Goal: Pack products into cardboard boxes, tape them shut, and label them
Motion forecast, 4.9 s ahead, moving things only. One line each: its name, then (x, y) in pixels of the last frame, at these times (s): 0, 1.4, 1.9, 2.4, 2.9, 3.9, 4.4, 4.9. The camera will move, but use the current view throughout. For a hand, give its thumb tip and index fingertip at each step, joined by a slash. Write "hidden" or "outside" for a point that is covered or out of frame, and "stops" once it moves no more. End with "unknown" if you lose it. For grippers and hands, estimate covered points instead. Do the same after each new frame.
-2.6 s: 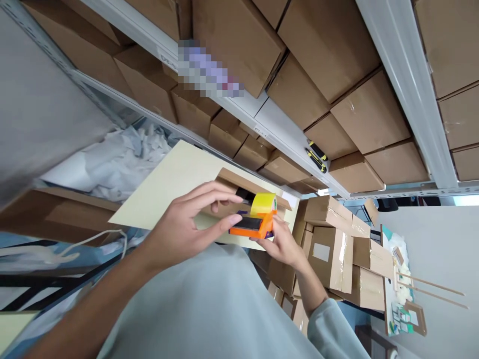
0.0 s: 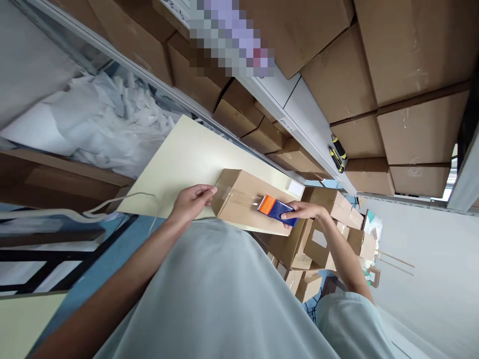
orange and blue tape dispenser: (277, 209) (307, 228) (325, 231) (322, 231) (316, 225) (329, 203) (321, 124) (319, 129)
long cardboard box: (251, 202) hidden (257, 197) (255, 196) (257, 197) (268, 204) stops
right hand: (282, 219)/(285, 224) (308, 239)/(307, 238) (328, 239)/(325, 241) (327, 238)/(322, 237) (311, 232)/(313, 232) (326, 215)/(325, 210) (321, 140)/(320, 137) (323, 164)/(331, 152)

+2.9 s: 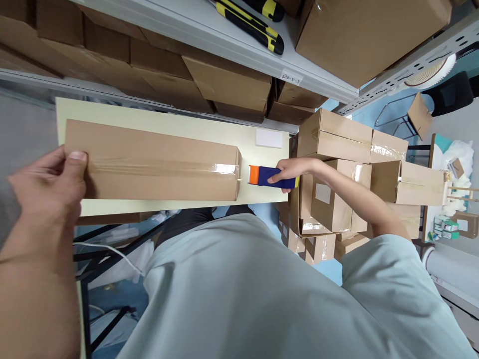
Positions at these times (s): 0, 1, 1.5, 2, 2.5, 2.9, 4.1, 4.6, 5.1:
orange and blue tape dispenser: (272, 177) (262, 124) outside outside stops
long cardboard box: (153, 162) (128, 164) (128, 164) (128, 164) (148, 164) (162, 168) (157, 169) (161, 167) (158, 175)
left hand: (86, 160)/(87, 147) (227, 164)/(248, 145) (77, 14)/outside outside (66, 151)/(42, 130) (115, 155)/(77, 138) (128, 143)/(98, 105) (90, 132)/(75, 117) (44, 134)/(104, 147)
right hand: (261, 189)/(279, 188) (262, 151)/(268, 144) outside (129, 4)/outside (224, 164)/(247, 146) (228, 163)/(244, 151) (199, 155)/(224, 136) (221, 151)/(251, 143) (228, 154)/(232, 168)

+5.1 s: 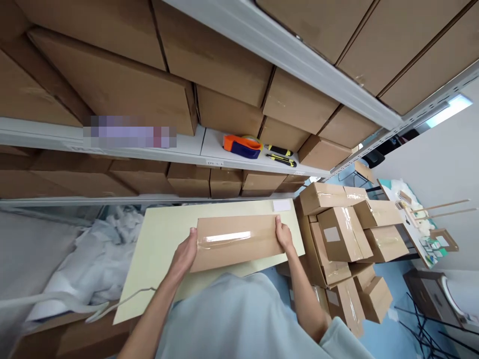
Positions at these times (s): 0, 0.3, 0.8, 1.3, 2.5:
long cardboard box: (236, 240) (232, 217) (236, 227) stops
left hand: (194, 226)/(203, 230) (181, 224)/(192, 221) unknown
right hand: (278, 215)/(273, 227) (281, 212)/(269, 216) (270, 236)/(266, 230) (270, 235)/(266, 231) (288, 205)/(286, 207)

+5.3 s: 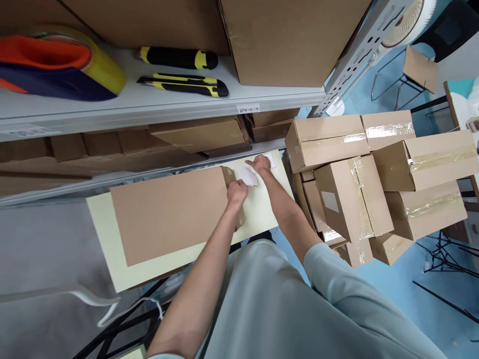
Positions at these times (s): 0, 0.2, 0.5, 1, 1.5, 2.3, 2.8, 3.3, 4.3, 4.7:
white label with yellow corner: hidden (246, 179) (238, 211) (162, 275) (99, 302) outside outside hidden hidden hidden
right hand: (245, 161)/(252, 167) (246, 161)/(253, 167) (248, 160)/(253, 167) (224, 226)/(227, 219) (140, 288)/(165, 279) outside/(42, 345) outside unknown

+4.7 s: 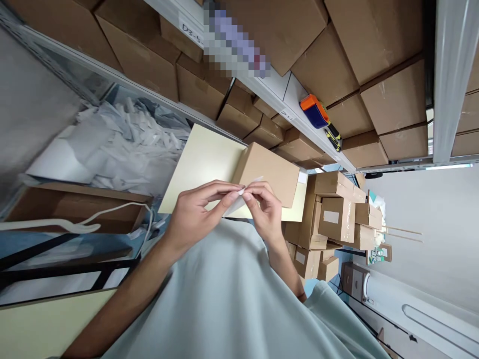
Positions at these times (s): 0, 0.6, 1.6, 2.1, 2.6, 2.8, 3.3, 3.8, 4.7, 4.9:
white label with yellow corner: (237, 200) (221, 187) (77, 198) (53, 211) outside outside (252, 177) (302, 180) (292, 193) (282, 185)
white label backing paper: hidden hidden (108, 193) (132, 190) (65, 67) outside hidden hidden hidden hidden
left hand: (239, 193)/(242, 192) (222, 176)/(226, 183) (36, 207)/(76, 207) outside/(34, 237) outside outside (248, 200)/(252, 201) (292, 197)/(292, 197) (289, 189)/(282, 191) (279, 181)/(270, 183)
right hand: (244, 194)/(240, 197) (230, 185)/(228, 190) (74, 193)/(126, 178) (123, 184)/(153, 176) (67, 82)/(80, 76) (79, 93)/(91, 79) (266, 171)/(263, 178) (305, 184)/(301, 187) (297, 195)/(294, 199) (288, 187)/(286, 190)

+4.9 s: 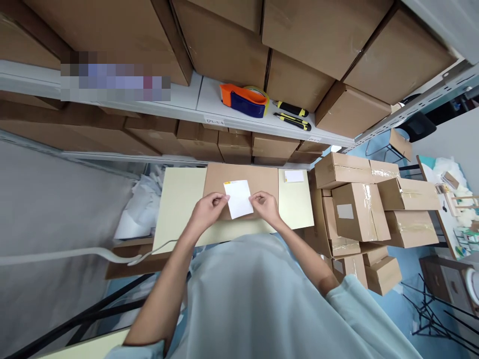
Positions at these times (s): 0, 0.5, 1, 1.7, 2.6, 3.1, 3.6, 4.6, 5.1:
white label with yellow corner: (239, 198) (238, 193) (238, 192) (239, 192) (227, 194) stops
left hand: (229, 197)/(226, 201) (232, 189)/(231, 195) (233, 188)/(232, 193) (232, 187)/(229, 190) (230, 199)/(233, 185) (223, 193)/(231, 181) (226, 198)/(234, 187) (237, 202)/(240, 186) (210, 210)/(197, 198)
right hand: (250, 198)/(250, 202) (251, 193)/(249, 197) (251, 193)/(249, 196) (251, 195)/(249, 196) (231, 201)/(237, 183) (236, 199)/(230, 182) (231, 197)/(231, 180) (240, 200)/(242, 185) (277, 209)/(289, 198)

